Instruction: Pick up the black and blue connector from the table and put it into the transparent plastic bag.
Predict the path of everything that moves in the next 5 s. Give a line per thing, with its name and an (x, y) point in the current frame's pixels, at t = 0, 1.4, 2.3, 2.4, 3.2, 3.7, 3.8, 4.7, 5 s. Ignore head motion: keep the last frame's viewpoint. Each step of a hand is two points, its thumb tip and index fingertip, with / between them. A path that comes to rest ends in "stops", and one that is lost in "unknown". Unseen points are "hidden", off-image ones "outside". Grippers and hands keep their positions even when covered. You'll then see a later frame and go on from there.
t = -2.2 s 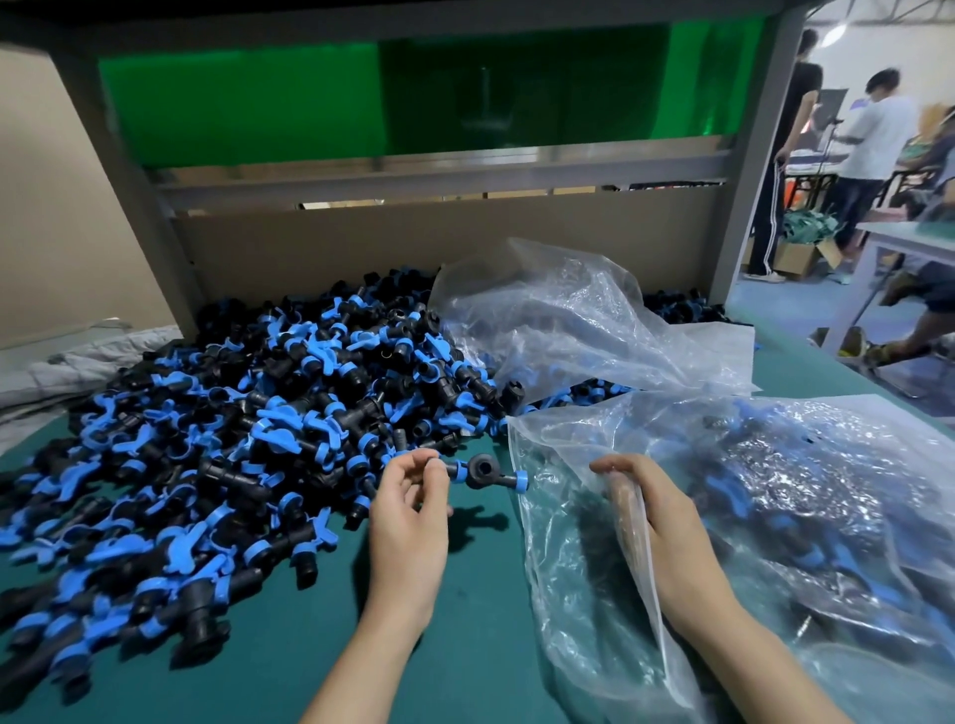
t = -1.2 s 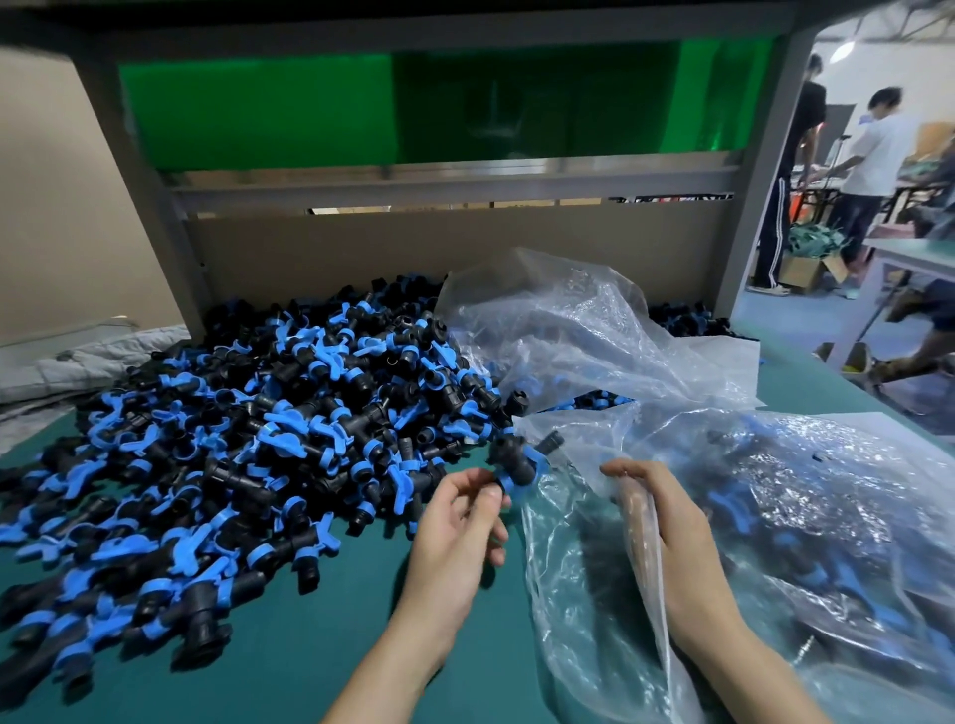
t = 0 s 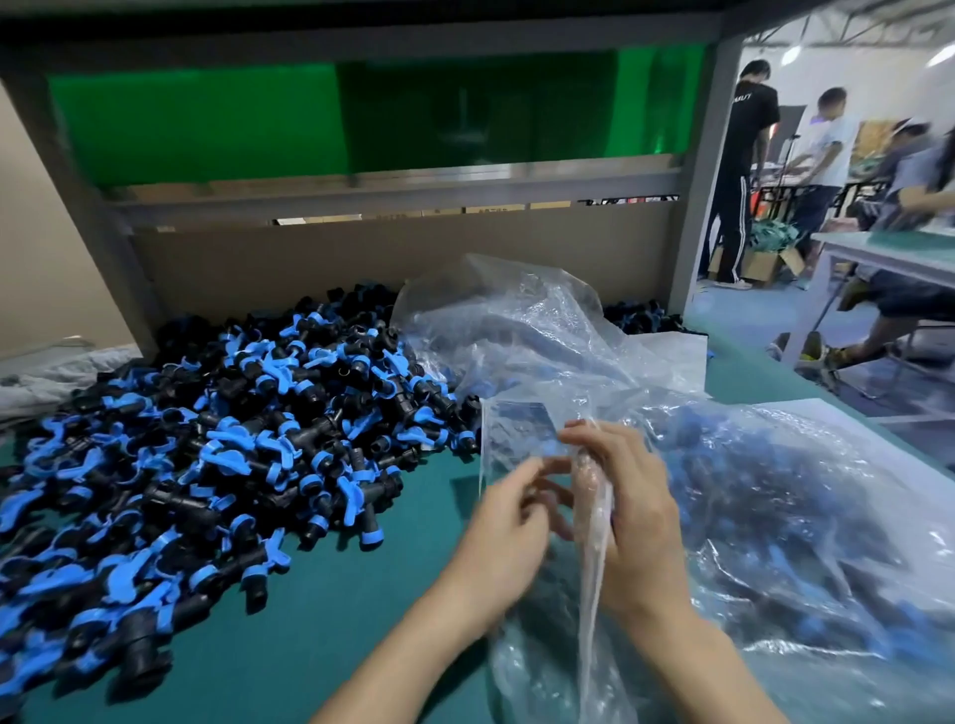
transparent plastic bag: (716, 545) (685, 551) (683, 550) (679, 550) (675, 550) (696, 549) (703, 546) (682, 547) (677, 538)
black and blue connector: (363, 499) (414, 511) (396, 497) (388, 496) (387, 493) (508, 523) (565, 517) hidden hidden
left hand: (549, 496)/(580, 483) (402, 518)/(401, 489) (362, 501)/(364, 514) (358, 503)/(353, 518) (355, 496)/(359, 516) (470, 494)/(474, 501) (544, 490)/(553, 503) (419, 479)/(381, 486) (396, 472)/(377, 487)
right hand: (576, 466)/(560, 438) (548, 502)/(528, 495) (548, 502)/(526, 495) (548, 503)/(526, 496) (547, 503)/(525, 496) (553, 463)/(532, 451) (565, 454)/(543, 431) (544, 510)/(527, 503) (544, 509)/(527, 503)

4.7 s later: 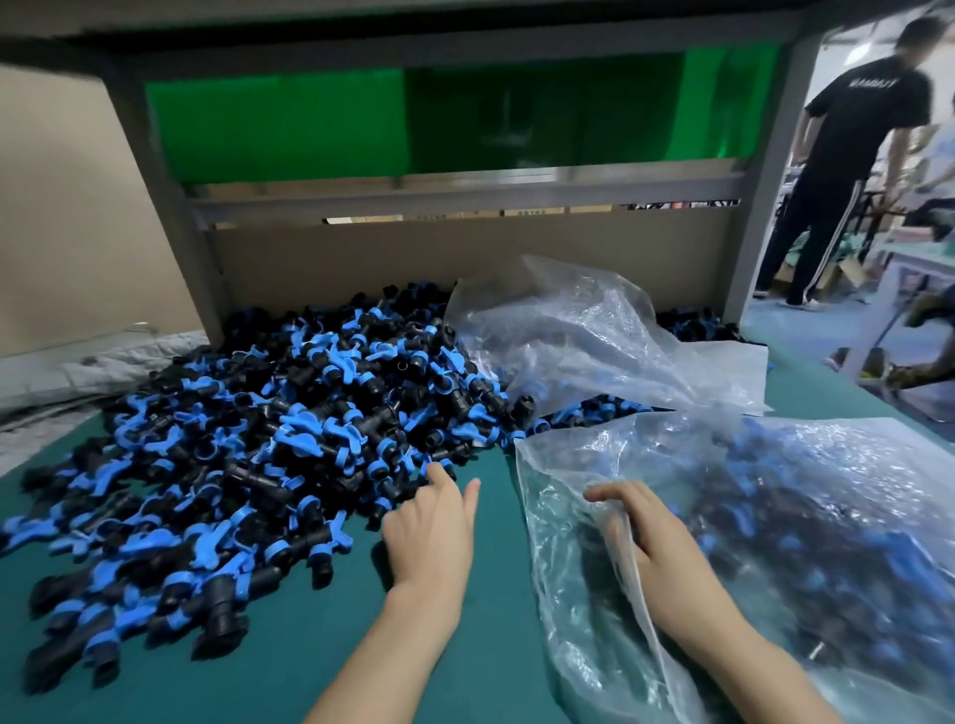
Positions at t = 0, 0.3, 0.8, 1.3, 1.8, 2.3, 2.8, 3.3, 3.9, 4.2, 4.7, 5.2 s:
transparent plastic bag: (749, 560) (744, 551) (733, 561) (734, 566) (731, 559) (730, 562) (777, 565) (860, 582) (744, 555) (738, 556) (755, 565) (753, 566)
black and blue connector: hidden (446, 461) (465, 494) (456, 488) (404, 473) (474, 487) (568, 520) hidden hidden hidden hidden hidden
black and blue connector: hidden hidden hidden hidden hidden hidden hidden hidden (401, 474) (403, 477) (477, 500) (480, 515)
left hand: (475, 473)/(436, 478) (452, 465)/(433, 478) (424, 494)/(434, 497) (414, 491)/(425, 493) (402, 489)/(413, 491) (434, 488)/(447, 486) (528, 490)/(545, 490) (653, 470)/(684, 455) (411, 490)/(387, 454) (396, 479)/(381, 452) (476, 504)/(471, 491) (457, 489)/(453, 498)
right hand: (602, 513)/(585, 504) (602, 511)/(585, 504) (602, 510)/(583, 503) (602, 511)/(583, 504) (600, 514)/(581, 506) (601, 514)/(581, 504) (628, 475)/(604, 460) (660, 425)/(638, 404) (596, 526)/(582, 522) stops

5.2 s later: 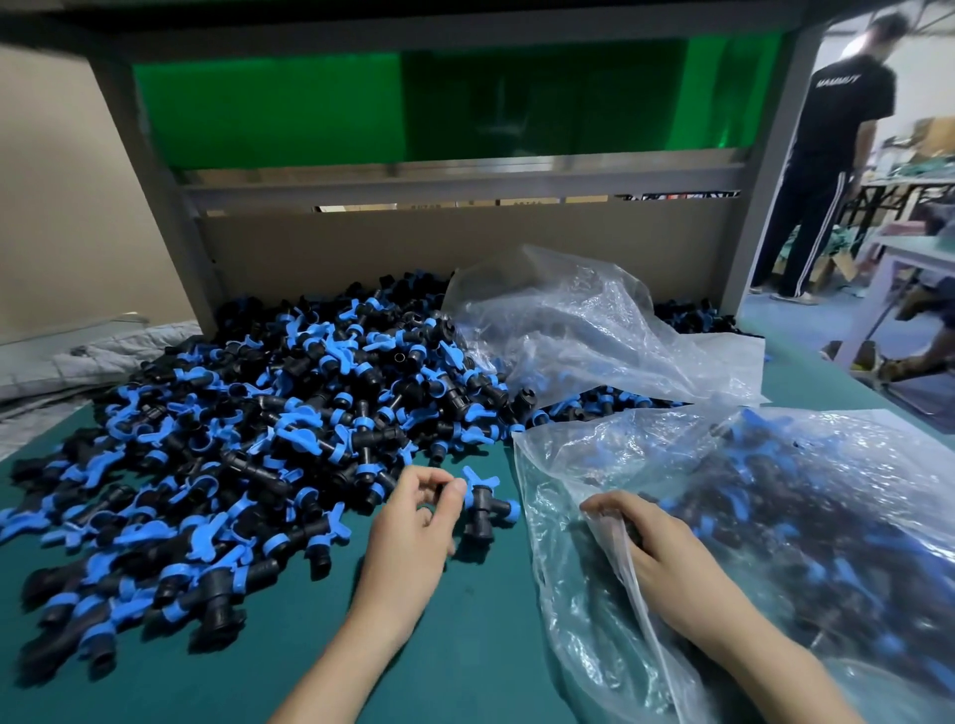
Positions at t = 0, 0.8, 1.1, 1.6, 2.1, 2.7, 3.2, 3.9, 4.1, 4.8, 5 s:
transparent plastic bag: (752, 555) (750, 558) (752, 557) (768, 562) (863, 567) (769, 557) (759, 549) (756, 557) stops
black and blue connector: (480, 506) (477, 488) (477, 490) (510, 472) hidden hidden hidden hidden hidden hidden hidden
black and blue connector: hidden hidden hidden hidden hidden hidden hidden (448, 485) (445, 471) (496, 462) (504, 470)
left hand: (457, 480)/(453, 488) (440, 472)/(445, 491) (439, 473)/(448, 490) (473, 488)/(478, 484) unknown
right hand: (597, 518)/(582, 516) (595, 520)/(581, 515) (595, 519)/(581, 514) (608, 501)/(587, 496) (682, 381)/(649, 365) (602, 521)/(575, 517) (596, 510)/(579, 507) stops

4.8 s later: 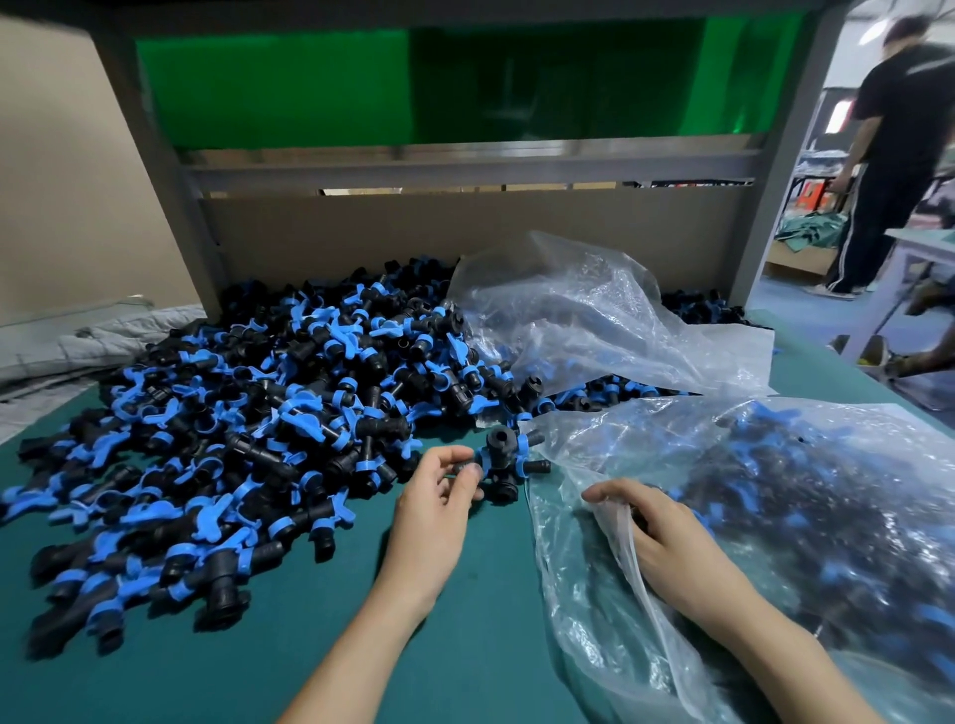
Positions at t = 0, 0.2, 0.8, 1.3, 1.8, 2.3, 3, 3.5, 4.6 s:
transparent plastic bag: (758, 546) (758, 547) (760, 549) (764, 548) (835, 562) (837, 567) (773, 548) (769, 544) (763, 544)
black and blue connector: (501, 449) (509, 457) (503, 459) (510, 471) (644, 503) hidden hidden hidden hidden
black and blue connector: (503, 482) (503, 482) (503, 482) (503, 482) (503, 482) (503, 482) (512, 477) (493, 459) (524, 469)
left hand: (472, 467)/(474, 457) (474, 470)/(479, 462) (468, 460)/(478, 470) (472, 454)/(488, 466) (623, 486)/(634, 483) (559, 485)/(578, 472) (501, 490)/(495, 482) (449, 458)/(466, 454) (477, 468)/(489, 479)
right hand: (600, 502)/(585, 499) (601, 503)/(586, 499) (603, 503)/(583, 500) (602, 498)/(583, 495) (670, 402)/(646, 390) (635, 426)/(611, 415) (603, 512)/(579, 507) stops

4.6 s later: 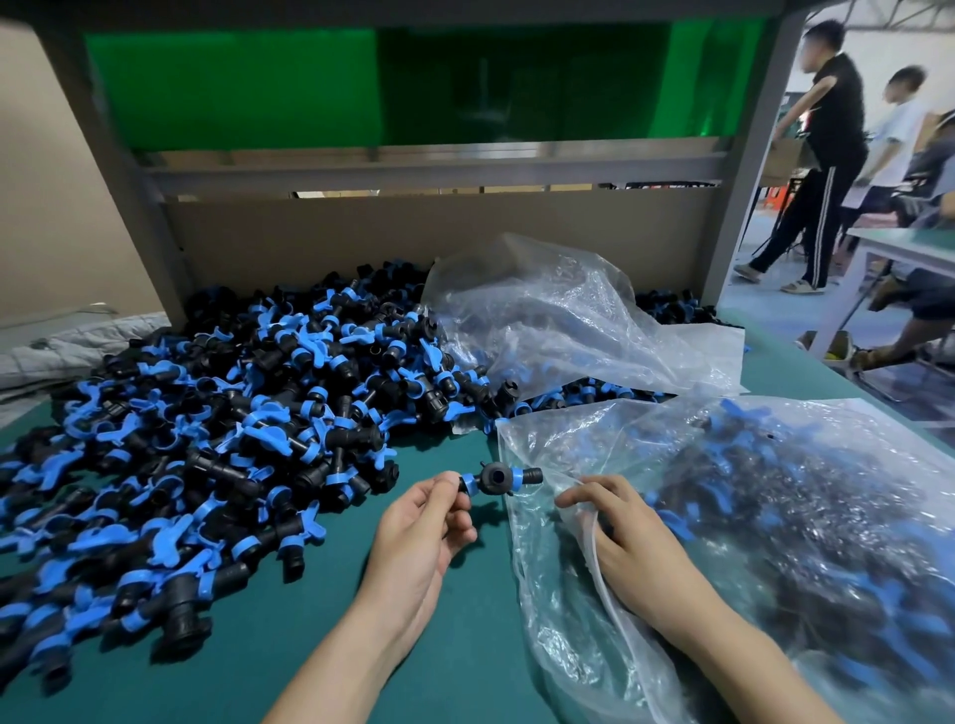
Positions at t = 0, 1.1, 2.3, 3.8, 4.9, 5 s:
transparent plastic bag: (737, 545) (778, 567) (730, 543) (742, 547) (736, 555) (734, 555)
black and blue connector: (495, 479) (566, 521) hidden hidden hidden hidden
left hand: (452, 477)/(464, 488) (527, 483)/(545, 485) (393, 467)/(344, 418) (456, 483)/(455, 479) (441, 478)/(450, 501) (441, 479)/(449, 500)
right hand: (576, 513)/(554, 512) (591, 464)/(568, 463) (558, 493)/(542, 493) (563, 498)/(546, 497) (538, 519)/(521, 497) (538, 517)/(521, 498)

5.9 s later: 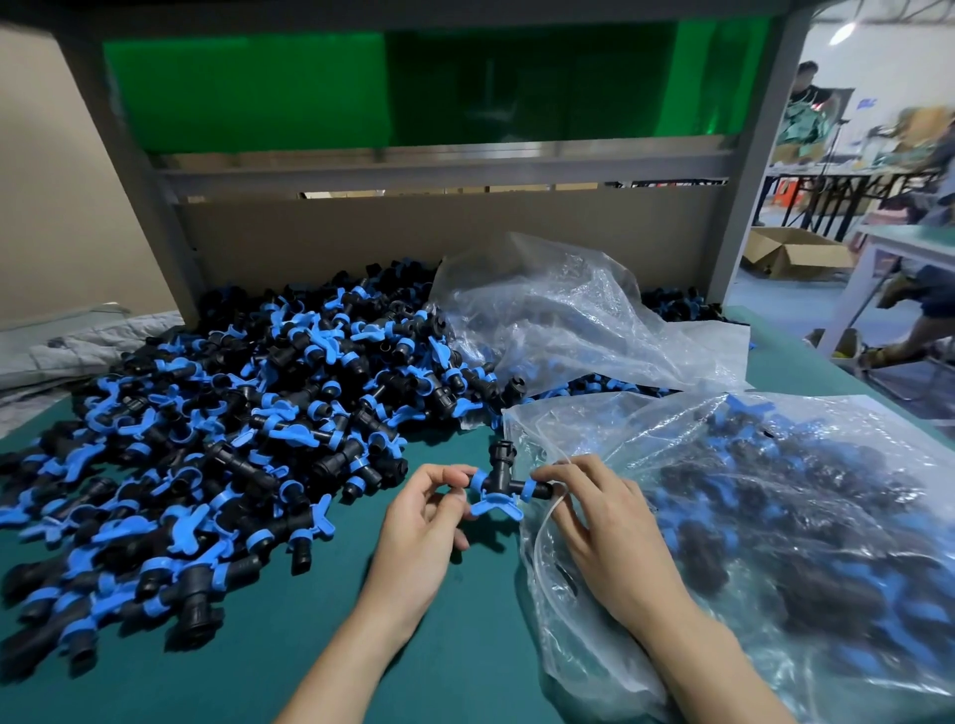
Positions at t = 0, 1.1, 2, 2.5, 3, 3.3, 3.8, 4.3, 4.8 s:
transparent plastic bag: (739, 543) (726, 529) (718, 530) (727, 531) (726, 527) (721, 523) (707, 521) stops
black and blue connector: hidden hidden hidden (443, 472) (500, 468) (504, 475) (507, 483) (509, 487) (498, 481)
left hand: (455, 497)/(464, 493) (441, 477)/(438, 453) (394, 455)/(381, 418) (410, 444)/(410, 467) (456, 479)/(467, 469) (462, 489)/(471, 474) (472, 488)/(481, 473) (472, 489)/(480, 473) (460, 471)/(469, 472)
right hand: (554, 496)/(534, 482) (558, 474)/(535, 459) (560, 489)/(538, 480) (560, 486)/(535, 480) (559, 484)/(539, 472) (557, 488)/(538, 479) (555, 492)/(538, 488) (558, 494)/(538, 490) (562, 489)/(540, 480)

